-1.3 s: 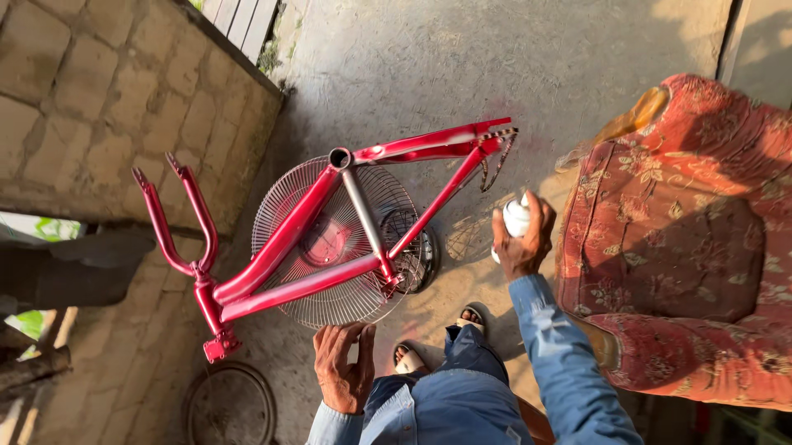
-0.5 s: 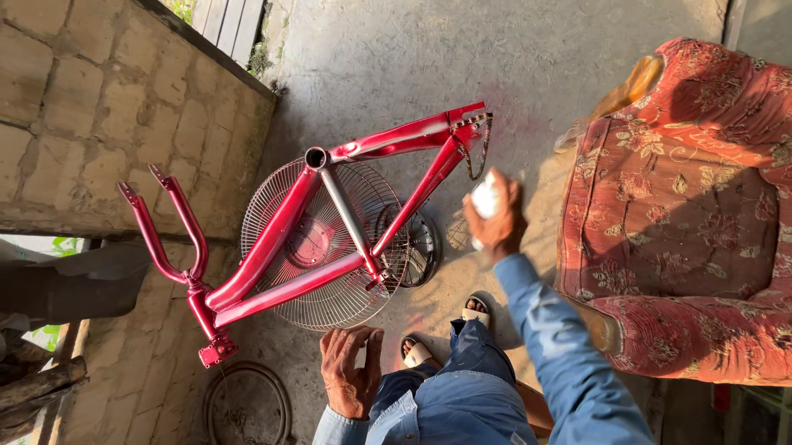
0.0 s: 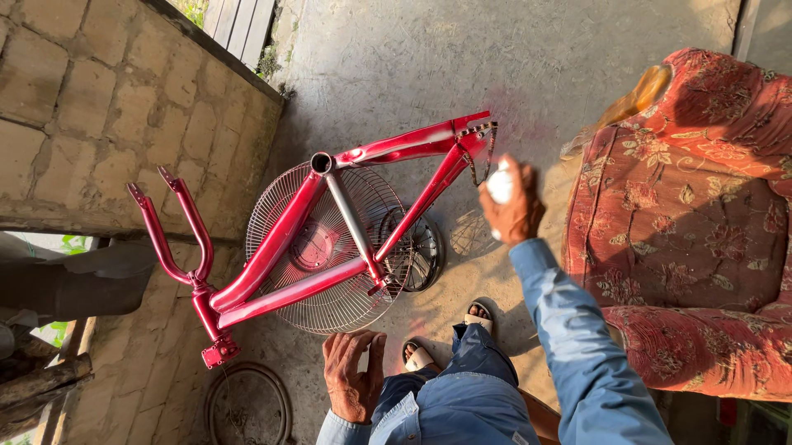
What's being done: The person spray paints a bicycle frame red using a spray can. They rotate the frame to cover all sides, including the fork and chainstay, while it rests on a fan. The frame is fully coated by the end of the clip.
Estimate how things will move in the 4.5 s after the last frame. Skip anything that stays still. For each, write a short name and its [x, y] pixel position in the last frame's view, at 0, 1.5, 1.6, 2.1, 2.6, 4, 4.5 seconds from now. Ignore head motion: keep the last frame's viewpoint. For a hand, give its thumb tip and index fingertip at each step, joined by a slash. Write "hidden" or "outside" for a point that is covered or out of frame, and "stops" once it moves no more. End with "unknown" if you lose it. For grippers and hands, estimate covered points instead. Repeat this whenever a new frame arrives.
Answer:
white spray paint can: [500, 189] [432, 291] [441, 276] [430, 271] [417, 299] [445, 170] [421, 186]
left hand: [380, 336]/[376, 337] [377, 343]/[376, 343] [379, 344]/[375, 343] [378, 339]/[374, 340] [375, 335]/[371, 336] [337, 312]/[333, 312] [293, 317]/[292, 315]
right hand: [472, 178]/[500, 140] [406, 290]/[424, 255] [417, 270]/[438, 236] [403, 267]/[417, 229] [396, 303]/[403, 266] [422, 157]/[451, 118] [402, 170]/[432, 139]

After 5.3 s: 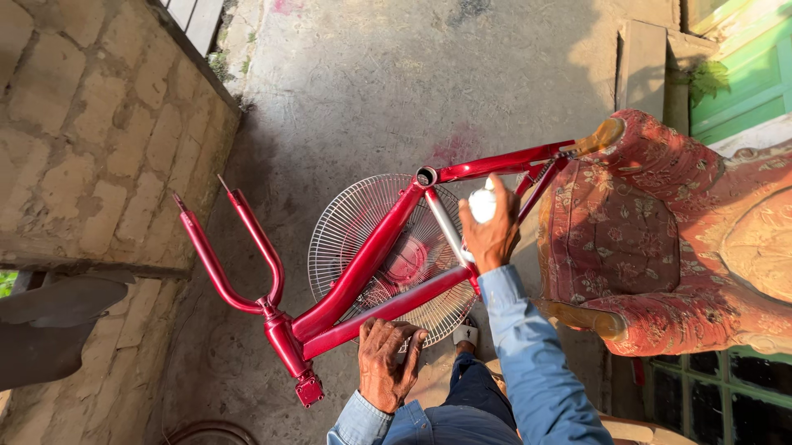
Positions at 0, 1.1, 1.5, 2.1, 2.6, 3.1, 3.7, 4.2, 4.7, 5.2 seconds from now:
white spray paint can: [483, 208] [447, 194] [460, 243] [455, 269] [469, 188] [496, 232] [487, 231] [488, 159] [579, 180] [537, 280]
left hand: [420, 335]/[417, 333] [406, 339]/[402, 337] [420, 352]/[417, 347] [467, 366]/[460, 362] [519, 307]/[512, 308] [504, 315]/[503, 317] [514, 309]/[515, 315] [505, 321]/[505, 327] [503, 315]/[502, 320] [496, 322]/[493, 327]
right hand: [461, 201]/[493, 173] [428, 193]/[444, 154] [441, 244]/[460, 213] [437, 280]/[451, 243] [463, 205]/[448, 176] [496, 250]/[474, 227] [489, 248]/[466, 232] [473, 178]/[462, 141] [562, 190]/[560, 155] [531, 295]/[520, 262]

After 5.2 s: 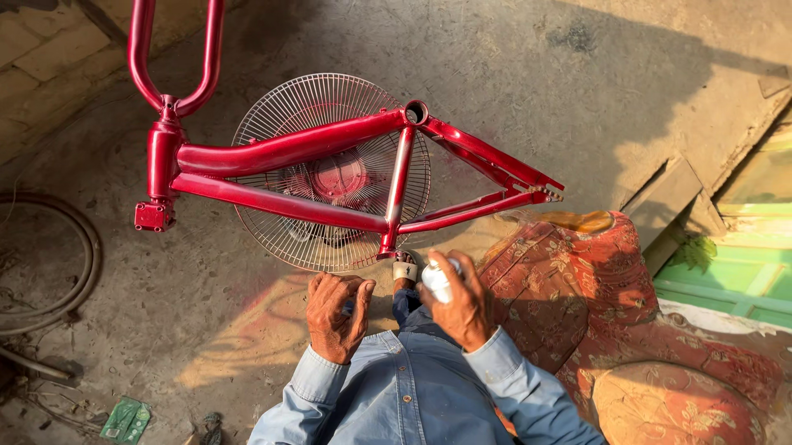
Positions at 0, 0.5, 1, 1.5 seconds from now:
white spray paint can: [438, 279] [501, 230] [461, 238] [428, 221]
left hand: [371, 283]/[365, 284] [352, 290]/[347, 291] [325, 293]/[320, 297] [339, 291]/[332, 297]
right hand: [423, 289]/[435, 253] [480, 226]/[510, 190] [438, 237]/[466, 204] [416, 228]/[419, 191]

